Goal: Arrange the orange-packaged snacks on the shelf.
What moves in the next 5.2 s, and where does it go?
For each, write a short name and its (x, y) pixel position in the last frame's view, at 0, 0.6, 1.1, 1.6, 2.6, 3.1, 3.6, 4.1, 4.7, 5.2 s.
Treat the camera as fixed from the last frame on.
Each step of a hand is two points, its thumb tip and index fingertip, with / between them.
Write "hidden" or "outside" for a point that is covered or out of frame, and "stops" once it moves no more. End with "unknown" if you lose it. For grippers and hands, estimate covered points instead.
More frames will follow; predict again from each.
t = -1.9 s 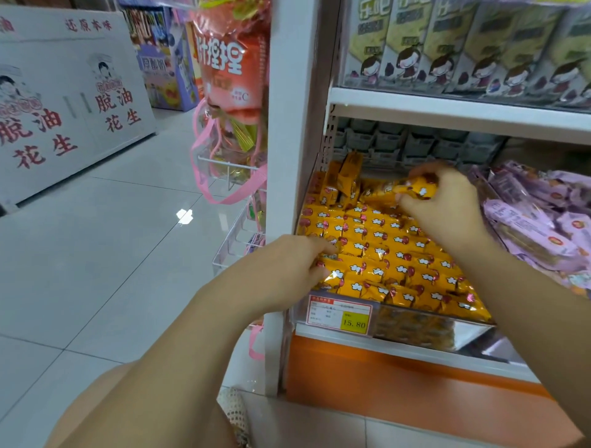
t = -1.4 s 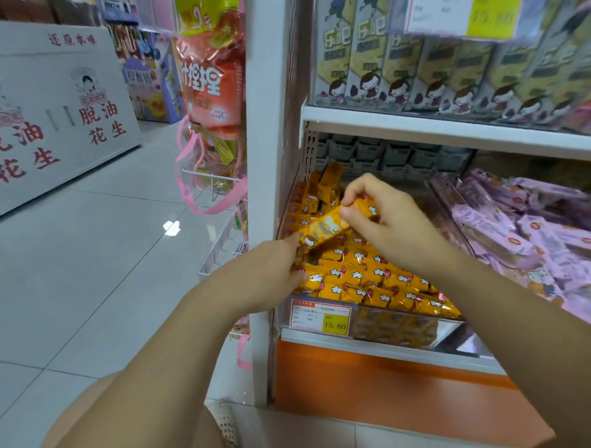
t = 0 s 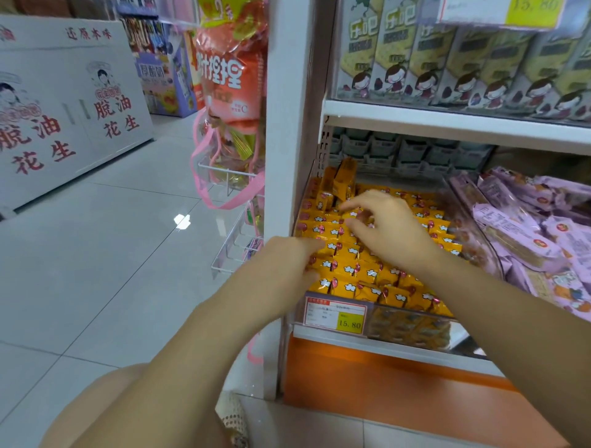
orange snack bar: (345, 177) (350, 179) (342, 223) (359, 223) (334, 252) (330, 268) (326, 277) (333, 267) (328, 277) (323, 280)
left hand: (315, 270)/(328, 245) (307, 253)/(321, 243) (340, 224)/(332, 189) (348, 243)/(350, 208) (299, 259)/(306, 253) (301, 258)/(306, 262) (296, 258)/(303, 249) (306, 257)/(313, 237) (290, 266)/(307, 249) (302, 268)/(301, 265)
right hand: (343, 214)/(335, 197) (333, 196)/(350, 195) (352, 245)/(356, 242) (364, 216)/(391, 163) (323, 250)/(334, 217) (318, 265)/(320, 239) (315, 276)/(315, 262) (322, 266)/(333, 243) (314, 275)/(325, 259) (313, 279)/(326, 273)

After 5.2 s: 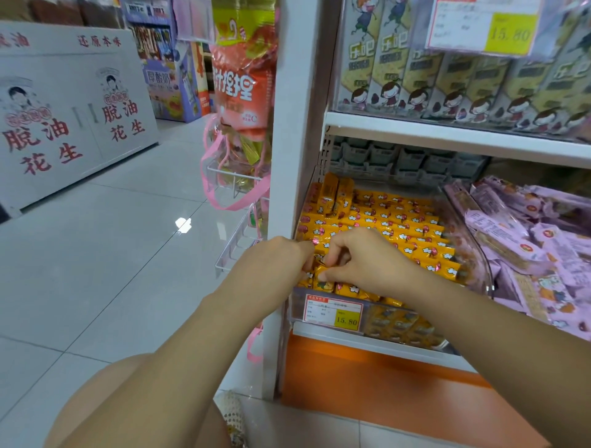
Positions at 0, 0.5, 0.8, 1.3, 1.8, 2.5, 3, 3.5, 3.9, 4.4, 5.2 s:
orange snack bar: (344, 196) (344, 196) (344, 196) (344, 196) (344, 196) (344, 196) (345, 194) (369, 215) (332, 224) (334, 212) (306, 259)
left hand: (303, 267)/(302, 264) (299, 265)/(300, 259) (302, 257)/(306, 251) (301, 262)/(307, 257) (292, 270)/(308, 266) (300, 263)/(313, 249) (298, 253)/(309, 259) (306, 248)/(317, 235) (321, 246)/(316, 238) (281, 235)/(278, 245) (308, 248)/(273, 242)
right hand: (313, 277)/(326, 271) (320, 281)/(327, 259) (318, 282)/(326, 267) (318, 280)/(319, 290) (328, 272)/(320, 281) (321, 263)/(320, 263) (326, 208)/(332, 187) (381, 205)/(383, 191) (349, 197)/(338, 199) (337, 199)/(348, 186) (301, 257)/(302, 259)

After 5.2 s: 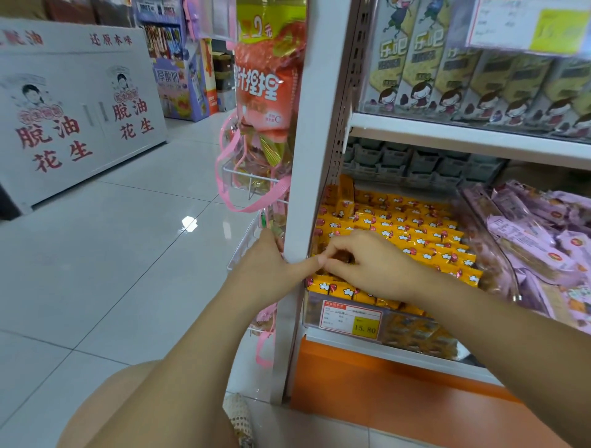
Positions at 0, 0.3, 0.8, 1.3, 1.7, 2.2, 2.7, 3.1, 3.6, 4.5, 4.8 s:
orange snack bar: (345, 195) (345, 195) (350, 195) (359, 219) (356, 236) (337, 227) (350, 230) (328, 242) hidden hidden hidden
left hand: (326, 252)/(289, 246) (325, 253)/(285, 235) (315, 257)/(292, 245) (322, 274)/(333, 233) (333, 286)/(333, 253) (330, 285)/(332, 258) (330, 285)/(331, 259) (332, 281)/(333, 255) (323, 269)/(330, 240) (398, 292)/(403, 260) (396, 291)/(393, 292)
right hand: (318, 261)/(318, 263) (332, 247)/(322, 247) (362, 210)/(348, 191) (383, 205)/(379, 205) (369, 233)/(384, 223) (343, 214)/(337, 199) (357, 226)/(375, 215) (322, 240)/(321, 224) (340, 247)/(325, 240) (391, 283)/(380, 272) (412, 291)/(405, 280)

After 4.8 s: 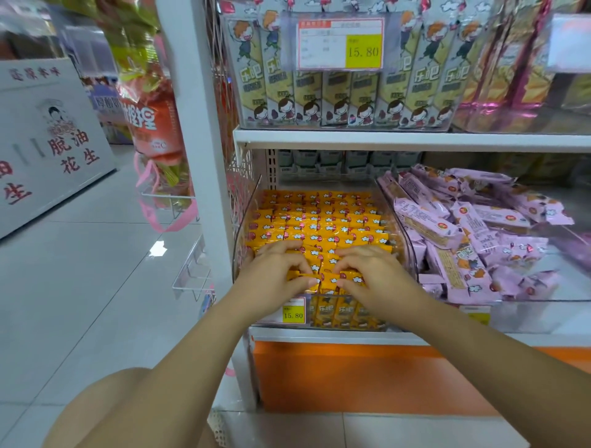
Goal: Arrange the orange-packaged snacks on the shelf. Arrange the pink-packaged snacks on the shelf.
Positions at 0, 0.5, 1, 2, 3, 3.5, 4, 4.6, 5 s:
pink snack bar, clear back: (451, 271) (451, 271) (451, 271) (451, 271) (451, 271) (451, 271) (453, 269) (472, 232) (430, 180)
pink snack bar, cartoon front: (474, 268) (474, 268) (474, 268) (474, 268) (474, 268) (474, 268) (478, 266) (502, 224) (465, 185)
left hand: (318, 279)/(313, 281) (311, 275)/(303, 280) (377, 272)/(375, 263) (413, 246)/(412, 245) (476, 215)/(483, 188) (467, 201)/(473, 175) (459, 251)/(462, 236) (489, 239)/(480, 210) (424, 203)/(431, 177)
right hand: (333, 277)/(328, 268) (328, 276)/(325, 278) (388, 275)/(380, 266) (458, 228)/(449, 223) (509, 193)/(507, 178) (502, 207)/(488, 180) (496, 254)/(467, 235) (488, 243)/(483, 212) (482, 187)/(466, 167)

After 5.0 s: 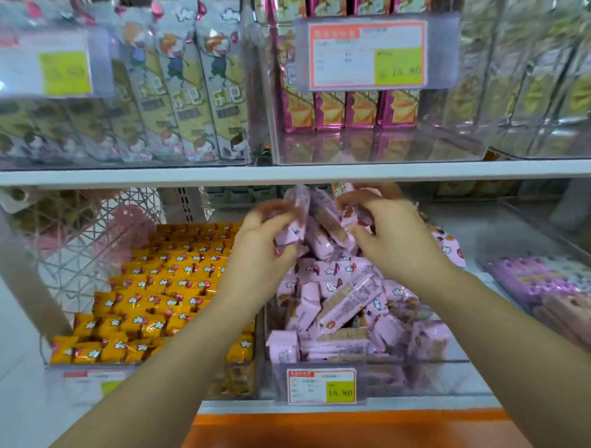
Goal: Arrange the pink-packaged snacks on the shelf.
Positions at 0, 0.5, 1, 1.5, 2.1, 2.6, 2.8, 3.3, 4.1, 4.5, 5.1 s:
pink snack bar, clear back: (294, 214) (279, 224) (284, 228) hidden hidden hidden hidden hidden hidden hidden hidden
pink snack bar: (348, 302) (348, 302) (342, 309) (391, 244) (407, 210) stops
pink snack bar: (306, 307) (306, 307) (309, 301) (305, 254) (303, 211) (293, 213) (293, 219) stops
pink snack bar: (284, 347) (284, 347) (284, 347) (284, 347) (284, 347) (284, 347) (284, 347) (284, 341) (244, 308) (234, 282) (269, 273)
pink snack bar: (337, 341) (337, 341) (337, 341) (337, 341) (337, 341) (337, 341) (337, 341) (323, 342) (316, 340) (310, 299) (343, 249)
left hand: (291, 241)/(299, 210) (290, 249)/(290, 224) (318, 290)/(332, 260) (313, 262)/(319, 239) (300, 252)/(306, 229) (305, 262)/(308, 237) (308, 272)/(315, 252) (299, 342)/(302, 319) (243, 261)/(250, 258) (225, 235)/(228, 230) (260, 238)/(260, 225)
right hand: (353, 221)/(334, 198) (354, 224)/(338, 214) (354, 291)/(333, 257) (399, 245)/(397, 236) (408, 242)/(411, 211) (406, 245)/(404, 218) (358, 293)/(342, 280) (312, 332)/(293, 312) (307, 357)/(284, 323) (298, 308)/(282, 287) (365, 255)/(368, 252)

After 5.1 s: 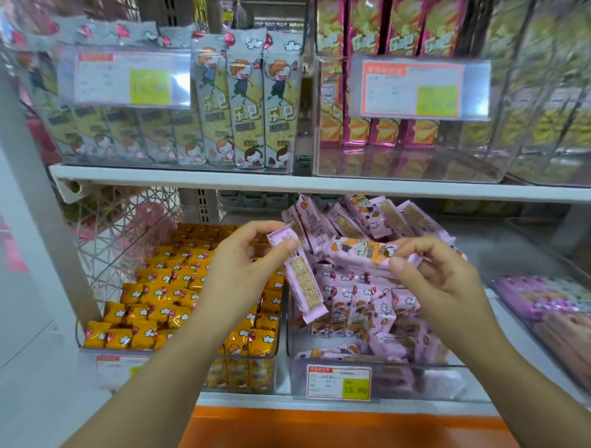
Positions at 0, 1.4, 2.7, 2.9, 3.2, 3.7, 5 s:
pink snack bar: (298, 273) (343, 269) (266, 271) (266, 270) (266, 270) (266, 269) (309, 326)
pink snack bar: (369, 255) (374, 257) (281, 273) (275, 289) (267, 294) (283, 269) (311, 337)
pink snack bar: (330, 352) (330, 352) (330, 352) (330, 353) (330, 355) (346, 351) (373, 285)
left hand: (292, 241)/(293, 229) (328, 300)/(349, 290) (288, 273)/(291, 252) (278, 285)/(286, 263) (279, 294)/(278, 264) (293, 271)/(287, 233) (319, 340)/(322, 309)
right hand: (392, 261)/(396, 259) (356, 277)/(342, 260) (317, 325)/(311, 324) (303, 355)/(298, 343) (298, 350)/(298, 343) (344, 380)/(323, 347) (390, 286)/(399, 279)

